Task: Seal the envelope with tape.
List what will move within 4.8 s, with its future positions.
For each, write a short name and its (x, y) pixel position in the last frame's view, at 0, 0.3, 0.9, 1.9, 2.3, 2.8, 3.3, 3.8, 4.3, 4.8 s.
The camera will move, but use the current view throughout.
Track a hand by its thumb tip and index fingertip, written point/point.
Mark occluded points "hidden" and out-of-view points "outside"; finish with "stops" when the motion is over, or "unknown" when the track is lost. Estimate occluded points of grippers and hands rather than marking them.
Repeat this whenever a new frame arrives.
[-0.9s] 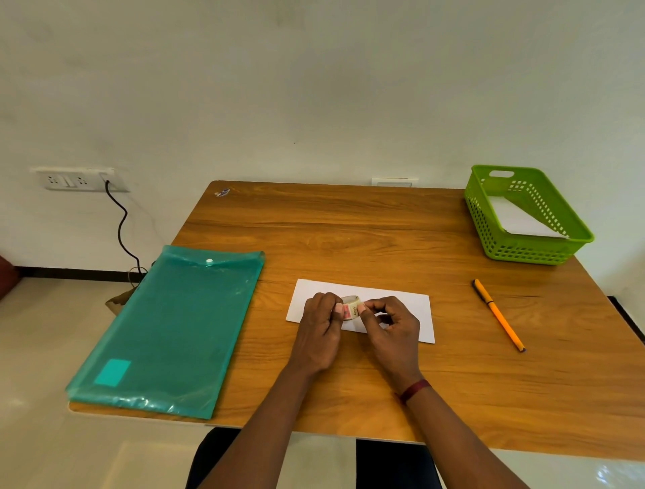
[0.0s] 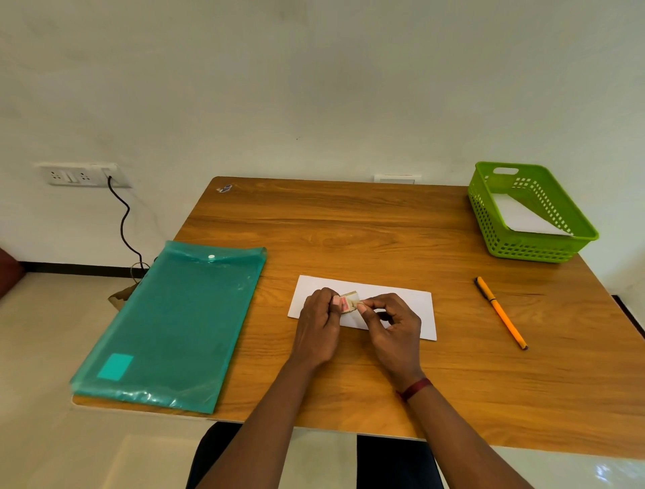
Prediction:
small roll of tape: (348, 302) (348, 301) (330, 278) (303, 248) stops
small piece of tape: hidden hidden (360, 301) (353, 304) (378, 298) (432, 300) (427, 300) stops
left hand: (337, 298)/(340, 304) (337, 297)/(340, 302) (320, 276)/(328, 282) (298, 261)/(292, 243) (351, 299)/(350, 285) (422, 321)/(422, 304) (428, 323)/(423, 300) (429, 321)/(425, 294) (427, 323)/(425, 297) (426, 323)/(424, 300)
right hand: (362, 307)/(363, 303) (364, 307)/(364, 303) (367, 303)/(369, 294) (363, 304)/(361, 297) (387, 296)/(382, 294) (440, 294)/(435, 295) (432, 292)/(430, 291) (433, 291)/(427, 291) (431, 290)/(427, 288) (438, 309)/(428, 295)

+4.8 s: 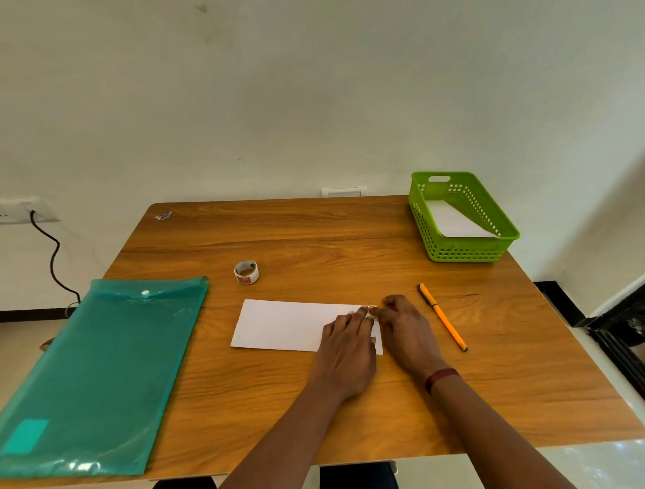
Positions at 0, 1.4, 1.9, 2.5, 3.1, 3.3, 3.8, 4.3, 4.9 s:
white envelope: (308, 327) (308, 327) (308, 327) (319, 318) (355, 283) (386, 270) (463, 212) (467, 208) (455, 214)
small piece of tape: (371, 313) hidden (368, 313) (342, 275) (350, 229) (373, 217) (440, 168) (437, 183) hidden
left hand: (372, 337)/(370, 313) (334, 317)/(339, 293) (266, 314)/(259, 295) (286, 316)/(280, 328) (335, 298)/(335, 297) (374, 288)/(373, 289) (459, 242)/(456, 236) (464, 226)/(452, 217) (455, 231)/(433, 217)
right hand: (384, 320)/(374, 308) (376, 339)/(368, 316) (280, 368)/(287, 347) (312, 353)/(313, 340) (379, 322)/(382, 318) (411, 309)/(414, 299) (506, 235)/(501, 230) (504, 214)/(496, 220) (482, 211)/(485, 231)

